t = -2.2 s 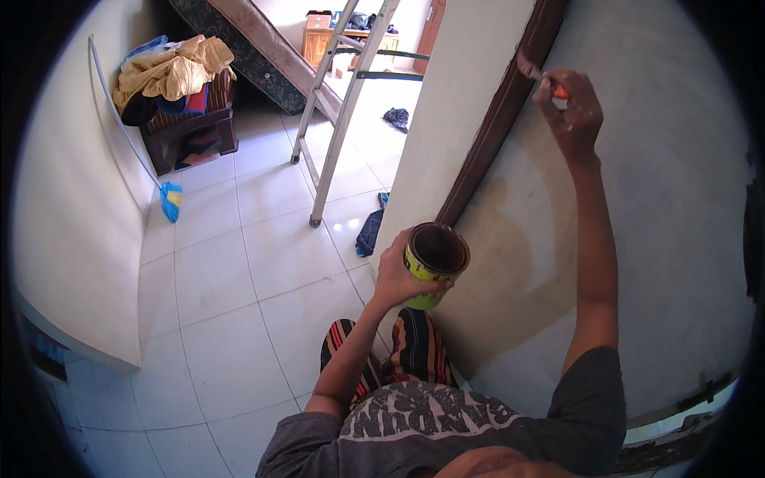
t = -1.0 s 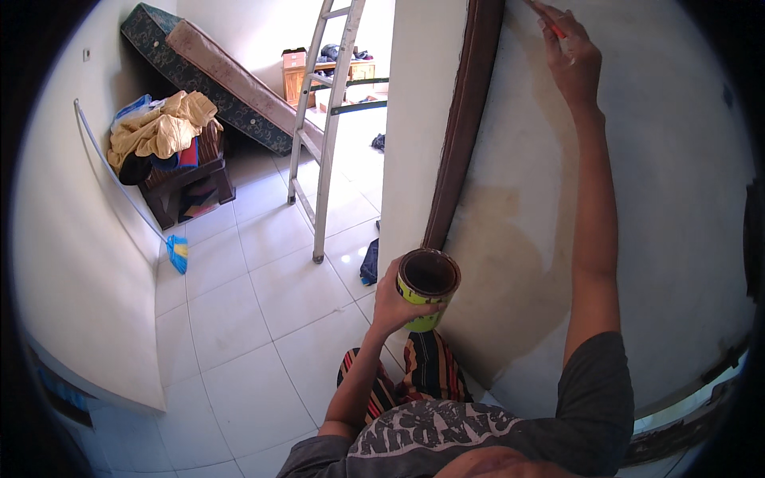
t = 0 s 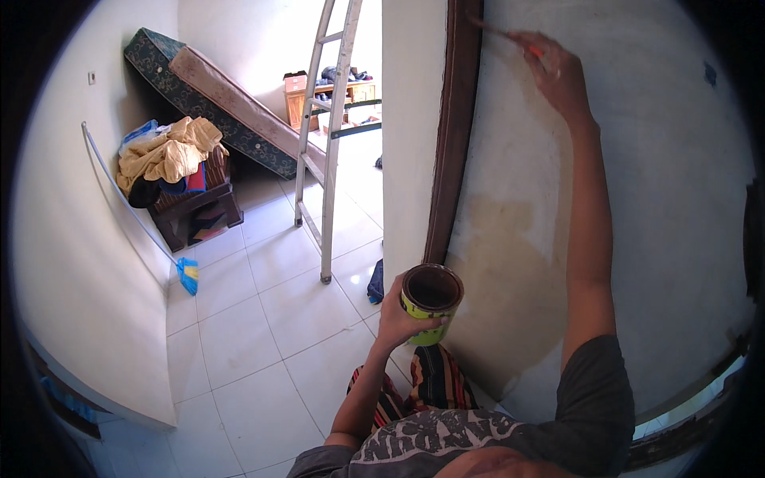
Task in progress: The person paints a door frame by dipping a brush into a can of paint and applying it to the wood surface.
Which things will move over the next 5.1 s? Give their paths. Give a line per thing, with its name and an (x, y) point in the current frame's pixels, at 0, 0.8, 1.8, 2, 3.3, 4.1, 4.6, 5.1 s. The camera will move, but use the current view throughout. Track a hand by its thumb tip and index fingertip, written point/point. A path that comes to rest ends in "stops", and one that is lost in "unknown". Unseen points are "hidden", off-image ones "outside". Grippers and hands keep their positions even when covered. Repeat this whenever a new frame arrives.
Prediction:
lime-green paint can: (430, 304) (430, 301) (437, 302) (437, 301) (439, 301) (416, 307) (407, 313) (384, 340)
paintbrush with orange-tipped handle: (504, 35) outside outside outside (499, 89) (465, 229) (474, 175) (442, 300)
left hand: (445, 317)/(420, 272) (447, 316)/(421, 270) (452, 317)/(427, 271) (451, 315)/(427, 273) (453, 320)/(428, 272) (431, 327)/(404, 283) (424, 337)/(392, 294) (401, 360)/(371, 325)
right hand: (522, 45)/(518, 31) (525, 3)/outside outside outside (519, 89)/(511, 75) (482, 244)/(471, 230) (492, 206)/(485, 189) (454, 310)/(445, 299)

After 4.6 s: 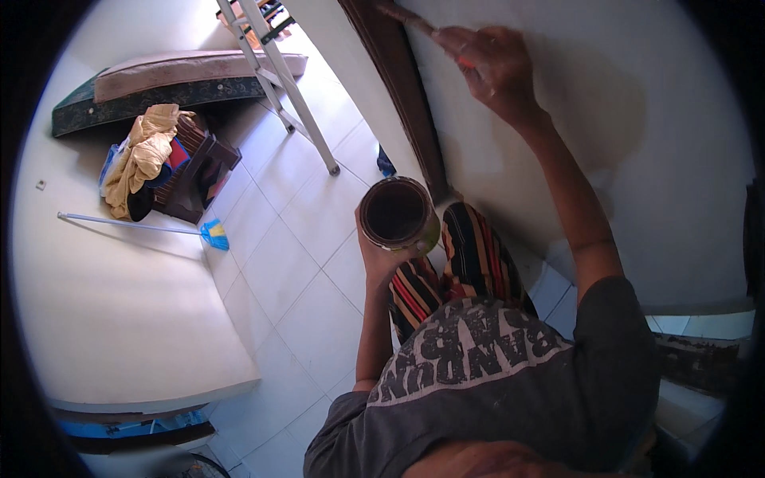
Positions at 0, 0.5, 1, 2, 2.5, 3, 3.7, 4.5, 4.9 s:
lime-green paint can: (399, 217) (387, 250) (384, 254) (389, 252) (391, 255) (435, 221) (491, 227) (472, 221) (427, 231)
paintbrush with orange-tipped handle: (423, 27) (449, 177) (455, 185) (452, 183) (451, 181) (504, 181) (497, 220) (470, 212) (473, 191)
left hand: (425, 244)/(378, 198) (411, 269)/(370, 236) (406, 272)/(368, 243) (412, 269)/(373, 241) (413, 270)/(371, 243) (457, 240)/(440, 204) (504, 255)/(491, 202) (484, 249)/(471, 194) (446, 248)/(439, 200)
right hand: (466, 60)/(444, 41) (466, 186)/(453, 175) (466, 194)/(455, 183) (458, 188)/(445, 176) (457, 192)/(446, 179) (512, 191)/(514, 179) (488, 237)/(487, 222) (466, 218)/(463, 206) (416, 209)/(421, 203)

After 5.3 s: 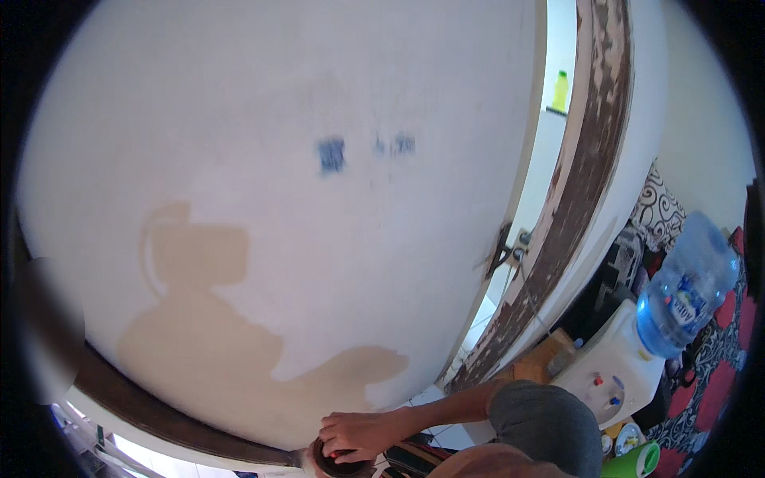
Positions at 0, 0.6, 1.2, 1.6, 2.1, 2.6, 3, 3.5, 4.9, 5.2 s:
lime-green paint can: (341, 459) outside (578, 312) (585, 234) (606, 213) (587, 227) (590, 204) (612, 179) (623, 101) (627, 45)
paintbrush with orange-tipped handle: (330, 452) outside (648, 254) (639, 199) (648, 194) (642, 179) (643, 177) (663, 151) (666, 41) outside
left hand: (369, 465)/(318, 441) outside/(384, 446) (615, 345)/(549, 272) (606, 284)/(573, 202) (632, 241)/(596, 187) (606, 246)/(578, 196) (613, 232)/(581, 172) (628, 213)/(599, 151) (641, 101)/(614, 80) (639, 31)/(620, 31)
right hand: (340, 463)/(335, 455) outside (662, 258)/(634, 231) (663, 192)/(652, 195) (655, 182)/(645, 185) (650, 173)/(640, 175) (654, 186)/(653, 171) (689, 152)/(681, 153) (686, 48)/(680, 39) unknown

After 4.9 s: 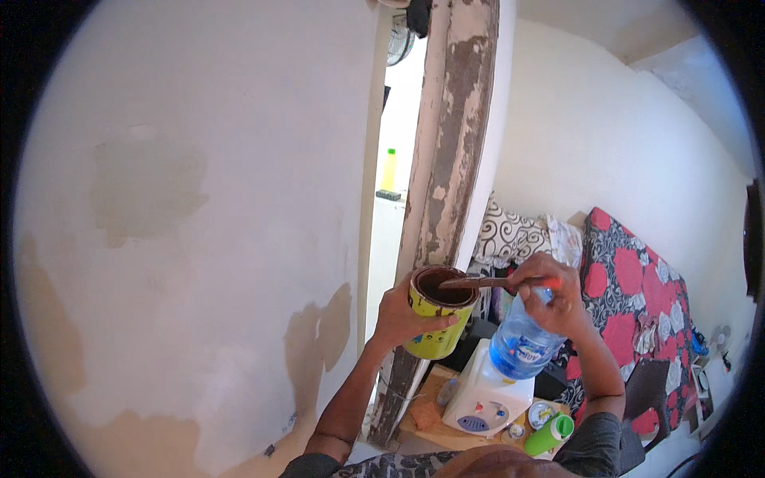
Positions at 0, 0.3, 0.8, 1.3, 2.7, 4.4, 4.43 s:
lime-green paint can: (439, 312) (451, 273) (463, 216) (466, 201) (457, 272) (435, 307) (435, 306)
paintbrush with orange-tipped handle: (496, 283) (509, 208) (526, 142) (548, 126) (532, 207) outside outside
left hand: (455, 317)/(435, 273) (468, 268)/(450, 228) (485, 204)/(459, 175) (489, 189)/(465, 161) (473, 290)/(462, 243) (452, 323)/(432, 273) (452, 323)/(432, 273)
right hand: (519, 287)/(517, 277) (549, 179)/(538, 184) (565, 118)/(557, 122) (591, 111)/(577, 107) (557, 194)/(556, 188) outside outside

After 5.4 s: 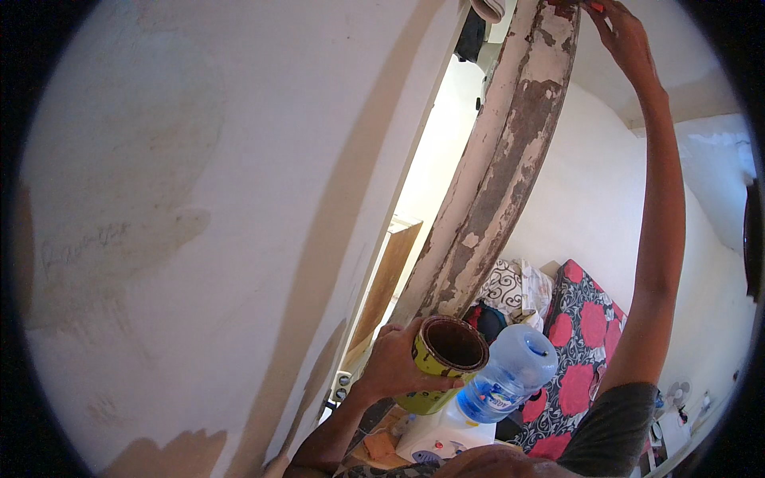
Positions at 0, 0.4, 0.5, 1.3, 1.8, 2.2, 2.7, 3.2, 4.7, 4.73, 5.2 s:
lime-green paint can: (442, 363) (443, 362) (445, 362) (440, 361) (446, 367) (443, 371) (445, 371) (444, 373) (440, 376) (444, 377) (448, 378)
paintbrush with orange-tipped handle: (589, 6) (596, 6) (595, 8) (585, 2) (565, 11) outside (579, 43) (561, 25) (572, 76) (582, 74) (592, 7)
left hand: (458, 386)/(440, 327) (461, 385)/(441, 327) (461, 384)/(442, 327) (456, 383)/(438, 327) (458, 389)/(443, 329) (457, 392)/(441, 331) (460, 392)/(441, 334) (462, 395)/(442, 337) (460, 397)/(440, 341) (461, 397)/(441, 341) (465, 399)/(446, 343)
right hand: (591, 10)/(586, 0) (604, 14)/(601, 3) (600, 13)/(597, 4) outside (567, 5)/(567, 8) outside (584, 47)/(575, 30) (569, 28)/(567, 20) (588, 74)/(580, 57) (593, 75)/(585, 56) (599, 10)/(597, 4)

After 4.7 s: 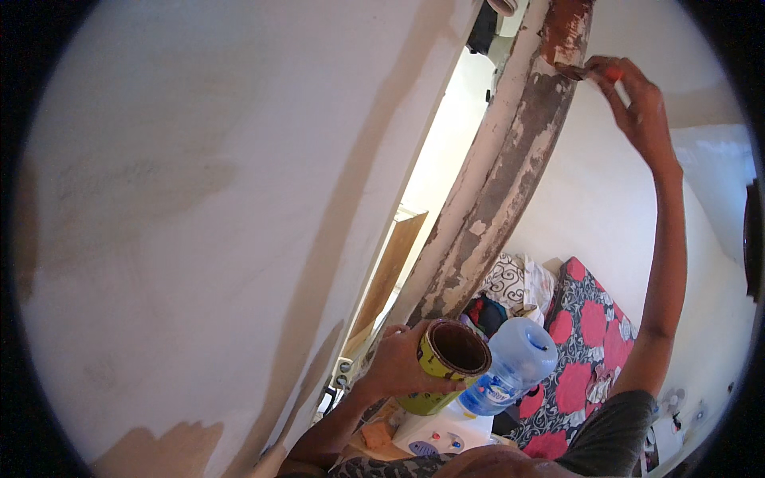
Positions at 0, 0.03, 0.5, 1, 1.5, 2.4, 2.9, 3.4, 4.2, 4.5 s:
paintbrush with orange-tipped handle: (588, 73) (598, 72) (609, 7) (612, 30) (612, 11) (627, 28) (633, 21) (636, 23) (638, 43) (632, 70)
right hand: (604, 72)/(597, 55) (609, 72)/(601, 54) (616, 10)/(614, 4) (633, 13)/(633, 15) (623, 6)/(623, 5) (644, 18)/(645, 24) (655, 16)/(651, 30) (653, 22)/(650, 29) (662, 49)/(653, 55) (660, 68)/(651, 75)

